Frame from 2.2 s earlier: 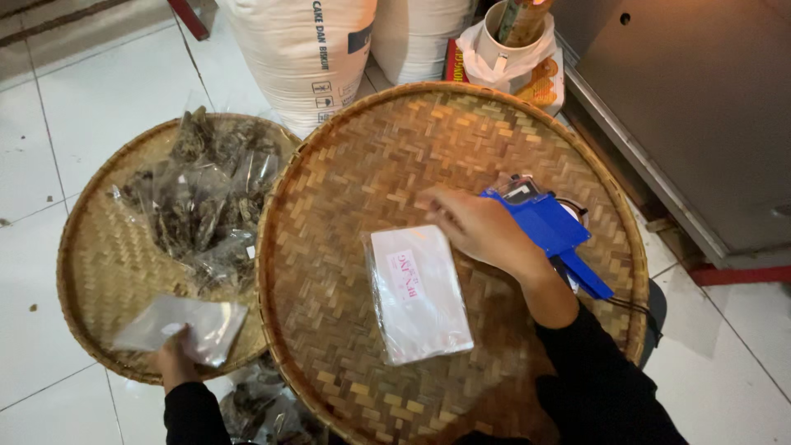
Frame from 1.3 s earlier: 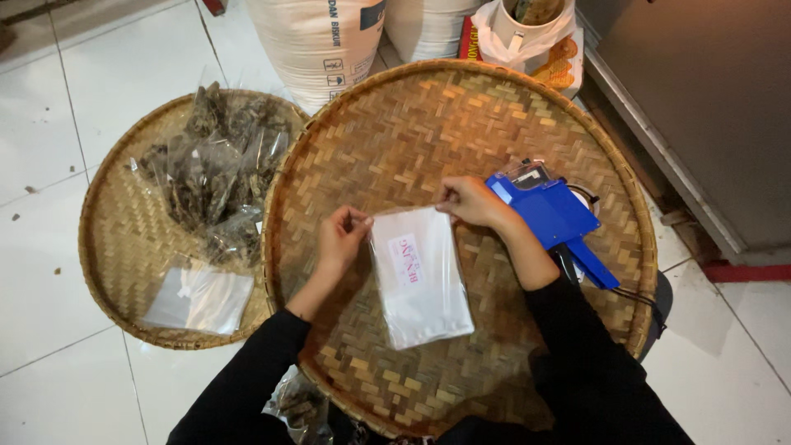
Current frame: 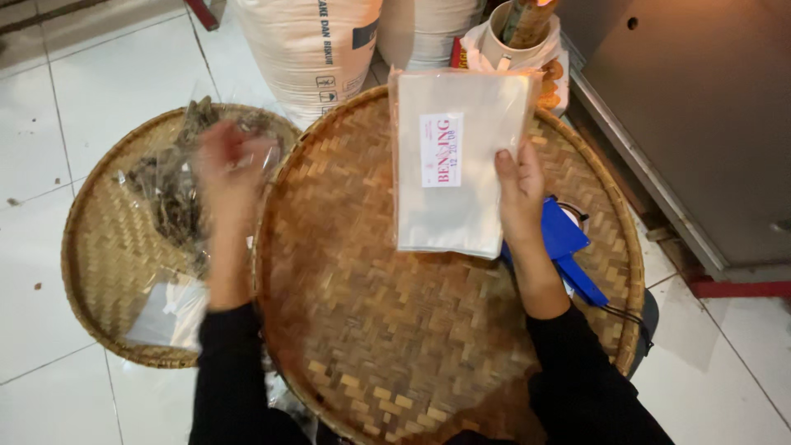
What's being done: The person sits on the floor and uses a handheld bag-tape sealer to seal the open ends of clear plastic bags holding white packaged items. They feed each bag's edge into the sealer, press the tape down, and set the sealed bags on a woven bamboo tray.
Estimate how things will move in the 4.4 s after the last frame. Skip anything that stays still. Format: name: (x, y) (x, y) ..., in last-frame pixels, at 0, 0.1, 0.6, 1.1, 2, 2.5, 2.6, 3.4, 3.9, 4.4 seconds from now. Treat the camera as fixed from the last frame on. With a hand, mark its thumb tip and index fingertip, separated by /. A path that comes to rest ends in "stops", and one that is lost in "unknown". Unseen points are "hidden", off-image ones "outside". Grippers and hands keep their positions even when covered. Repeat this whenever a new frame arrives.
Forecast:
thick pack of plastic bags with pink-lettered label: (460, 162) (458, 161) (442, 175) (439, 179) (467, 184) (444, 197) (452, 201) (492, 164) (480, 172) (455, 175)
thin stack of loose clear plastic bags: (176, 315) (176, 315) (191, 310) (194, 308) (352, 195) (356, 202) (362, 201) (118, 306) (179, 309) (177, 315)
left hand: (263, 154)/(234, 128) (131, 210)/(107, 215) (213, 303)/(147, 357) (213, 305)/(200, 320) (359, 245)/(345, 222) (387, 255)/(376, 232) (393, 261)/(386, 238) (145, 304)/(116, 311) (197, 300)/(170, 299) (166, 242)/(128, 239)
right hand: (502, 153)/(499, 130) (501, 150)/(495, 131) (484, 161)/(480, 153) (478, 165)/(472, 158) (512, 157)/(480, 150) (490, 168)/(462, 162) (491, 168)/(460, 161) (539, 148)/(505, 134) (532, 153)/(505, 138) (510, 160)/(505, 133)

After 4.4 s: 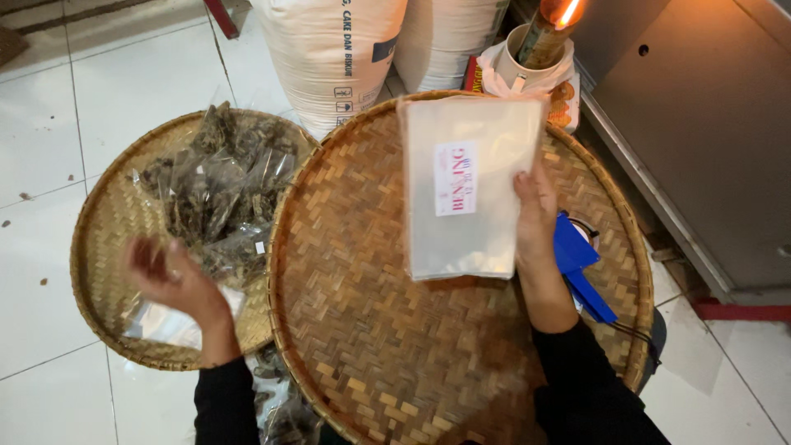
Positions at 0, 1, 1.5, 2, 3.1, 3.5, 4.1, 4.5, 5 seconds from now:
thick pack of plastic bags with pink-lettered label: (468, 188) (464, 181) (449, 176) (392, 248) (400, 258) (396, 251) (426, 223) (454, 211) (453, 212)
left hand: (177, 242)/(140, 237) (440, 185)/(436, 164) (421, 177)/(407, 152) (374, 155)/(412, 172) (389, 161)/(410, 188) (378, 161)/(408, 181) (350, 178)/(374, 173) (404, 162)/(399, 163) (420, 165)/(409, 158)
right hand: (522, 176)/(517, 149) (497, 196)/(508, 163) (502, 192)/(516, 143) (457, 318)/(420, 261) (455, 282)/(450, 227) (447, 273)/(445, 216) (448, 267)/(452, 196) (485, 176)/(479, 160) (484, 174)/(483, 165)

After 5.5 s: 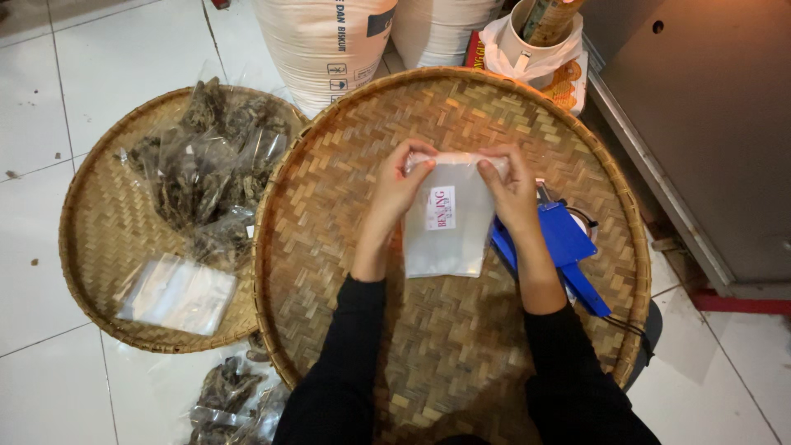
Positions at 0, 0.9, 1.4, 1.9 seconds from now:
thick pack of plastic bags with pink-lettered label: (450, 213) (462, 189) (492, 167) (439, 191)
left hand: (431, 163)/(430, 152) (441, 206)/(432, 124) (443, 229)/(433, 131) (410, 153)/(404, 152)
right hand: (480, 163)/(484, 156) (542, 160)/(546, 166) (557, 162)/(536, 147) (478, 180)/(457, 175)

